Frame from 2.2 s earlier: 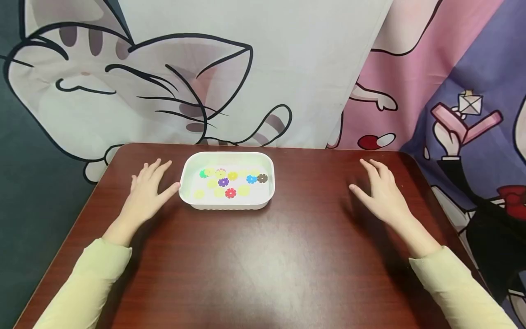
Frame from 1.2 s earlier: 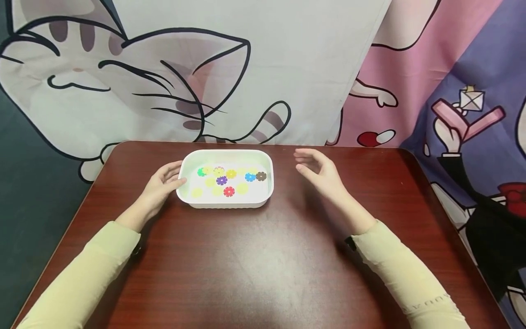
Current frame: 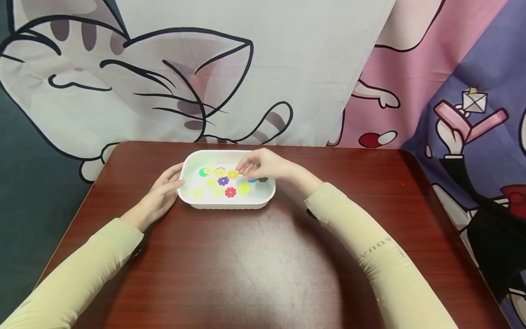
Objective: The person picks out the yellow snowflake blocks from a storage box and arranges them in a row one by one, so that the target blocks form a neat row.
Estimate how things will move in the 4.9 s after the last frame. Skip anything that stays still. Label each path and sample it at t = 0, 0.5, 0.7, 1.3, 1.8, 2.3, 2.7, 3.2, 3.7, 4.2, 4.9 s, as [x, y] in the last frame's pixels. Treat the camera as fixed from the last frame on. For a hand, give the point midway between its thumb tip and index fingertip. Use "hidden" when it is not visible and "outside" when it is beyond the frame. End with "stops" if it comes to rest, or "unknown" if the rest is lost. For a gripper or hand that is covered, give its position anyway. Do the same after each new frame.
yellow snowflake block: [244, 188] [244, 188] [244, 188] [241, 187] [240, 186] [238, 184] [239, 175] [261, 165] [280, 171] [286, 179] [285, 184]
right hand: [240, 176] [239, 187] [240, 188] [239, 188] [238, 188] [235, 181] [236, 170] [260, 160] [279, 167] [286, 175] [286, 182]

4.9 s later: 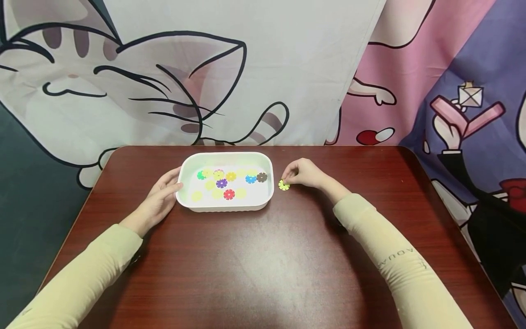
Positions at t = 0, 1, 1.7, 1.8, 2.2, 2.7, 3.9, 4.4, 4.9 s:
right hand: [284, 183] [284, 169] [259, 161] [254, 163] [240, 173] [237, 188] [239, 193] [239, 194] [236, 189]

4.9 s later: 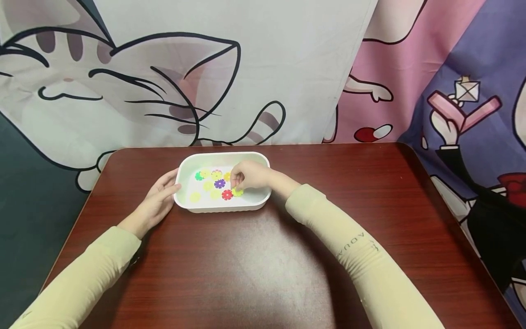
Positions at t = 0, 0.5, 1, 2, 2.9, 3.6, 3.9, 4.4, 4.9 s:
yellow snowflake block: [238, 192] [243, 177] [268, 167] [292, 180] [293, 185] stops
right hand: [234, 189] [240, 174] [267, 163] [292, 177] [293, 182] [293, 180] [289, 173] [275, 160] [258, 159]

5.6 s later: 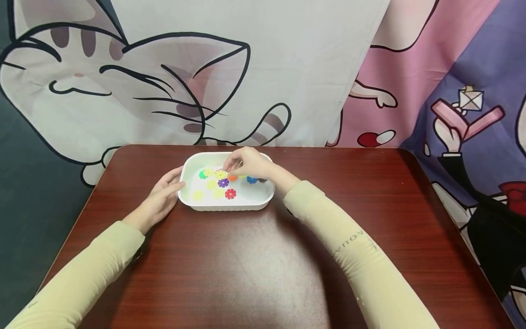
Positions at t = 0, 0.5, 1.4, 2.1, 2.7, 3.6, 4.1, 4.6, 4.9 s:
yellow snowflake block: [219, 193] [219, 193] [219, 193] [219, 193] [221, 194] [231, 184] [249, 176] [268, 173] [278, 172]
right hand: [226, 173] [213, 185] [215, 193] [215, 195] [216, 195] [226, 181] [244, 172] [264, 168] [275, 167]

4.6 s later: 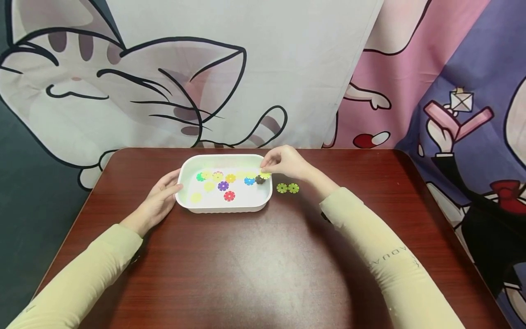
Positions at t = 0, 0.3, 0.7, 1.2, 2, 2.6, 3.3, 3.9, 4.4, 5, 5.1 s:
yellow snowflake block: [265, 175] [275, 174] [293, 176] [304, 184] [306, 188] stops
right hand: [261, 170] [272, 169] [290, 172] [302, 179] [302, 185] [302, 186] [297, 172] [275, 160] [248, 162] [223, 175] [219, 178]

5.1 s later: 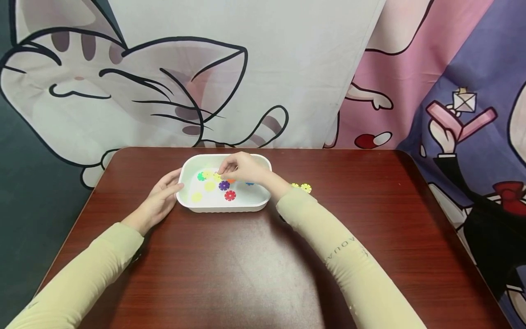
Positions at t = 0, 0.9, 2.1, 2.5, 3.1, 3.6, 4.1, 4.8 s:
yellow snowflake block: [197, 197] [197, 197] [199, 197] [201, 196] [201, 194] [201, 195] [211, 186] [246, 169]
right hand: [220, 177] [193, 195] [195, 198] [197, 198] [198, 197] [196, 193] [203, 183] [241, 162]

